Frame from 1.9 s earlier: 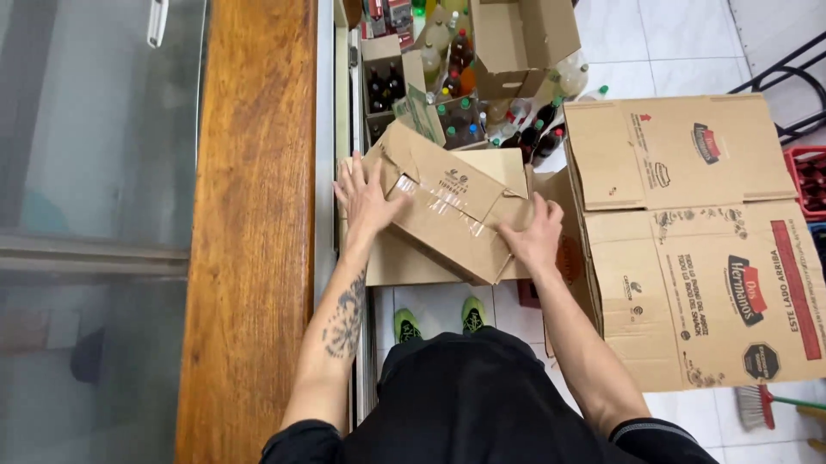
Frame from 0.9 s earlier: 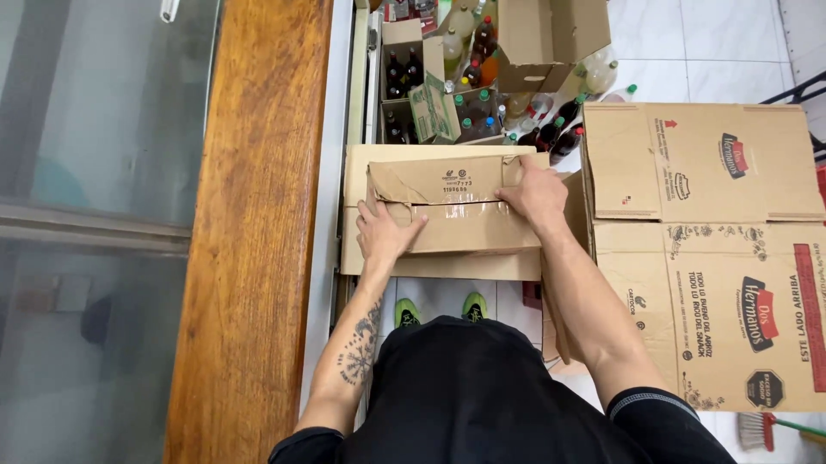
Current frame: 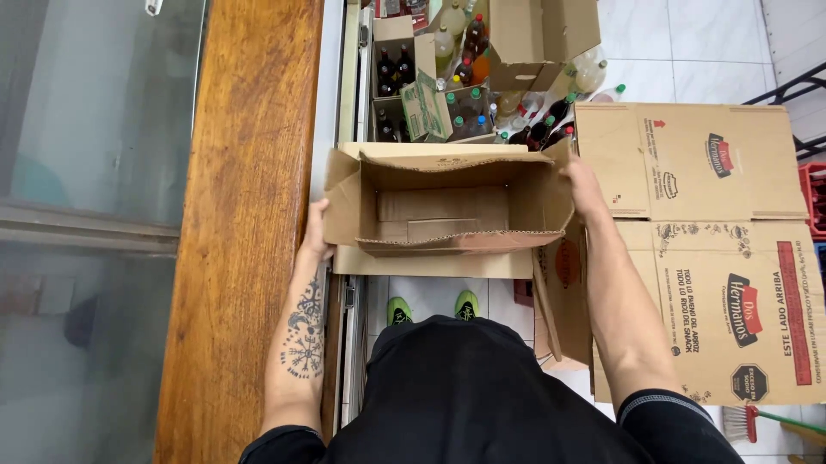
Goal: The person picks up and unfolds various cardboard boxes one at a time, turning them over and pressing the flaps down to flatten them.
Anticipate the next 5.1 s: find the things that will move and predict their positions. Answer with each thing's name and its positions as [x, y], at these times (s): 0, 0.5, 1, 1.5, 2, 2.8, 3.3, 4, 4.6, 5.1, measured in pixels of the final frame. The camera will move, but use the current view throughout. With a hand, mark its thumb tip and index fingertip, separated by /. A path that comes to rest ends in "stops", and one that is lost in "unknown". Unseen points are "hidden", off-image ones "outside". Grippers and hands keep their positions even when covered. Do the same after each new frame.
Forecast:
brown Billiken cardboard box: [449, 200] [451, 204] [449, 187] [442, 199] [442, 208] [435, 212] [436, 211] [453, 202] [459, 174] [597, 138]
left hand: [326, 196]/[343, 193] [342, 181]/[355, 190] [313, 180]/[331, 184] [317, 187]/[323, 175] [400, 228]/[348, 168] [369, 235]/[322, 169] [350, 229]/[314, 162] [312, 187]/[312, 167] [387, 126]/[385, 107] [423, 137]/[396, 125]
right hand: [552, 165]/[551, 151] [570, 174]/[557, 187] [617, 176]/[573, 182] [560, 183]/[548, 169] [528, 192]/[546, 159] [492, 191]/[534, 174] [538, 179]/[553, 180] [521, 290]/[535, 251] [534, 223]/[546, 215] [692, 265]/[701, 260]

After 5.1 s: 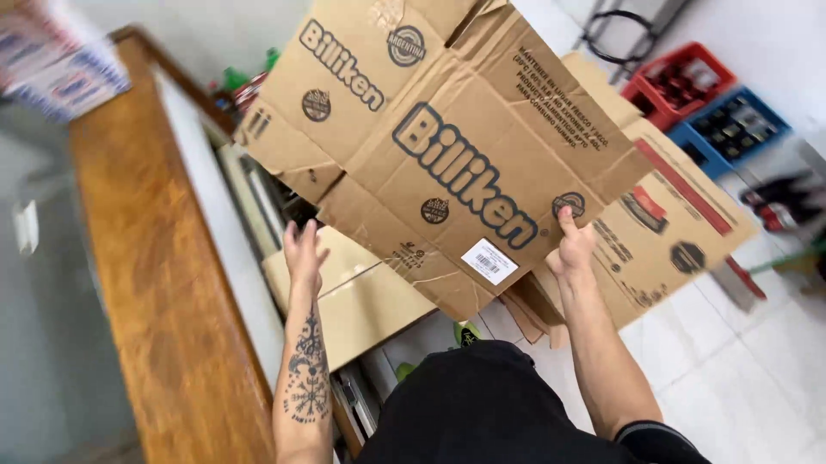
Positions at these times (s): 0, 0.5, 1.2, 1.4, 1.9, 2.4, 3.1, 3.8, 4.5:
brown Billiken cardboard box: [439, 148] [552, 168] [580, 194] [579, 196] [584, 179] stops
left hand: [313, 220]/[290, 222] [463, 229]/[451, 211] [516, 242]/[507, 230] [519, 236]/[507, 225] [499, 260]/[486, 246] [390, 386]/[377, 382] outside outside outside
right hand: [562, 198]/[568, 190] [661, 233]/[668, 236] [685, 257]/[695, 261] [683, 248]/[691, 255] [694, 272]/[702, 281] [623, 291]/[629, 298] [485, 446]/[494, 442] outside outside

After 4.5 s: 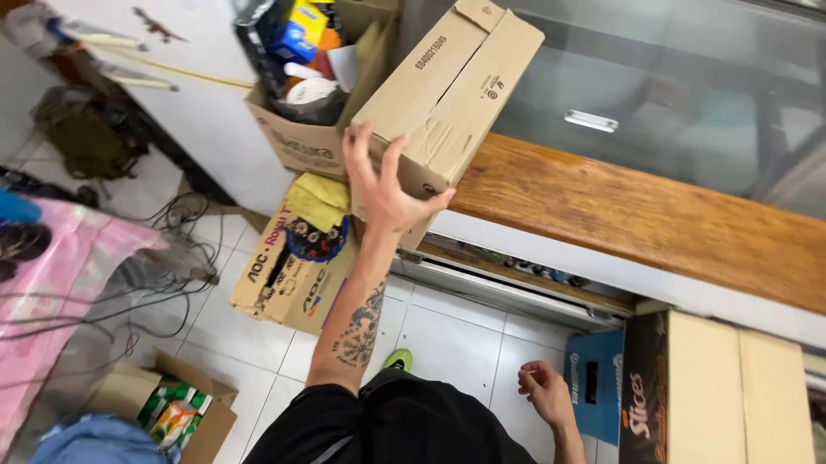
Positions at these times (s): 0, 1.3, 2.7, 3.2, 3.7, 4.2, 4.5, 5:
Galletitas Crackers cardboard box: [439, 116] [804, 414] outside outside outside outside outside outside
left hand: [453, 185]/[407, 139] [759, 354]/outside outside outside outside outside outside outside
right hand: [521, 371]/[520, 374] outside outside outside outside outside outside outside

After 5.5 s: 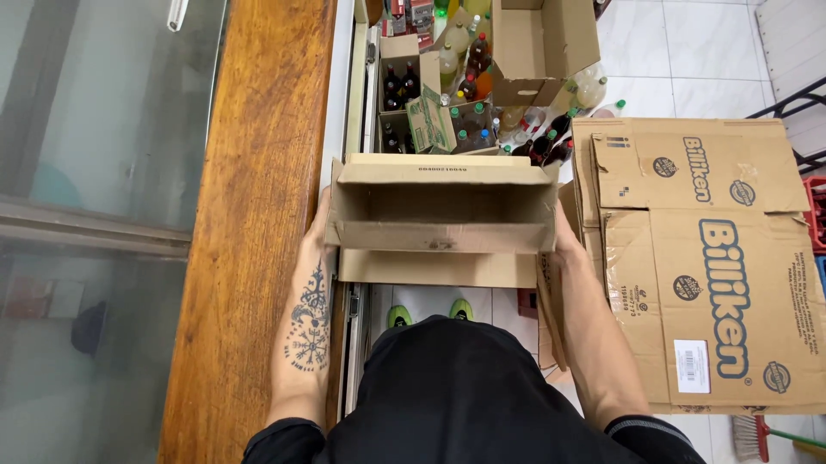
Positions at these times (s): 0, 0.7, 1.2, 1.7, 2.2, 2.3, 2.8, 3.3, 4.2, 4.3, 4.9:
Galletitas Crackers cardboard box: [443, 209] [445, 186] [440, 201] [438, 196] [437, 197] [437, 197] [437, 197] [438, 198] [436, 196] [442, 193] [511, 134]
left hand: [331, 186]/[352, 188] [315, 188]/[330, 174] [333, 215]/[336, 215] [322, 193]/[319, 188] [395, 210]/[343, 155] [382, 210]/[336, 157] [363, 201]/[329, 159] [347, 200]/[316, 162] [315, 170]/[317, 163] [322, 160]/[323, 152] [387, 79]/[363, 44]
right hand: [551, 187]/[527, 199] [576, 172]/[555, 160] [553, 201]/[538, 197] [550, 184]/[549, 171] [487, 176]/[537, 142] [488, 178]/[538, 144] [518, 170]/[541, 158] [536, 168]/[548, 175] [520, 251]/[537, 205] [505, 240]/[522, 213] [630, 190]/[649, 184]

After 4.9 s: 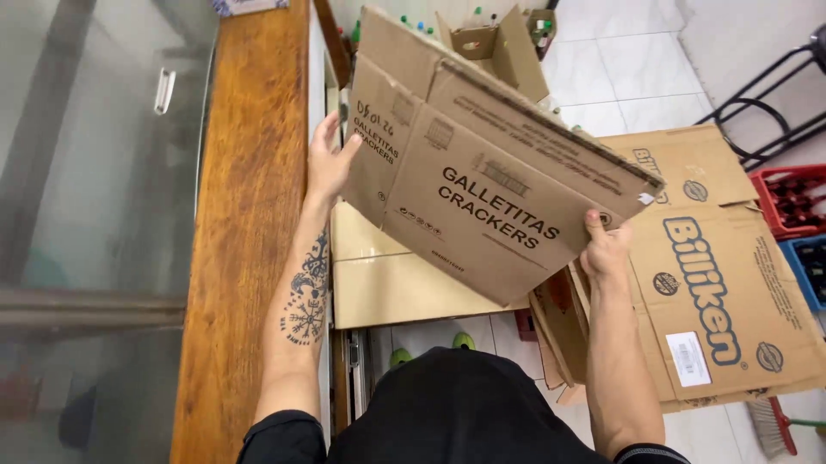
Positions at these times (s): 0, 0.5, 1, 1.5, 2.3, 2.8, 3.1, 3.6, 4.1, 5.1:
Galletitas Crackers cardboard box: [478, 168] [548, 169] [616, 219] [658, 249] [669, 250] [665, 256] [667, 251] [673, 247] [679, 252] [679, 252]
left hand: [361, 135]/[336, 108] [407, 151]/[405, 149] [530, 166]/[516, 149] [583, 203]/[568, 189] [630, 256]/[641, 233] [616, 265]/[627, 240] [616, 264]/[628, 240] [606, 261]/[602, 242] [449, 359]/[438, 349] outside
right hand: [591, 203]/[608, 196] [690, 251]/[680, 264] [683, 317]/[701, 314] [722, 342]/[730, 353] [658, 261]/[682, 247] [651, 265]/[675, 252] [648, 266]/[673, 252] [656, 271]/[676, 255] [617, 321]/[623, 306] outside

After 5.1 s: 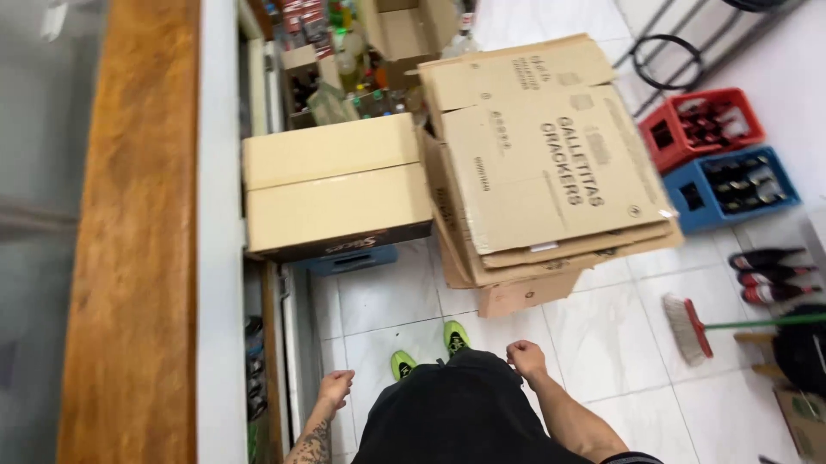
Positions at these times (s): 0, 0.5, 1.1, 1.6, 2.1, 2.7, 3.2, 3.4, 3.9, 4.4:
Galletitas Crackers cardboard box: [542, 148] [542, 148] [544, 141] [536, 141] [522, 96] [315, 97] [320, 149] stops
left hand: [357, 367]/[356, 371] [440, 253]/[442, 254] [602, 241]/[611, 199] [574, 217]/[593, 192] [516, 138]/[540, 119] [240, 160]/[241, 156] [183, 203]/[179, 203] [173, 185]/[169, 182] [193, 147]/[175, 134] [175, 109]/[178, 87]
right hand: [511, 350]/[505, 353] [562, 352]/[556, 354] [585, 348]/[576, 351] [588, 368]/[579, 369] [573, 355]/[565, 359] [421, 306]/[418, 304] [387, 100]/[438, 71] [396, 96]/[409, 67] [407, 133]/[413, 101] [375, 170]/[399, 140]

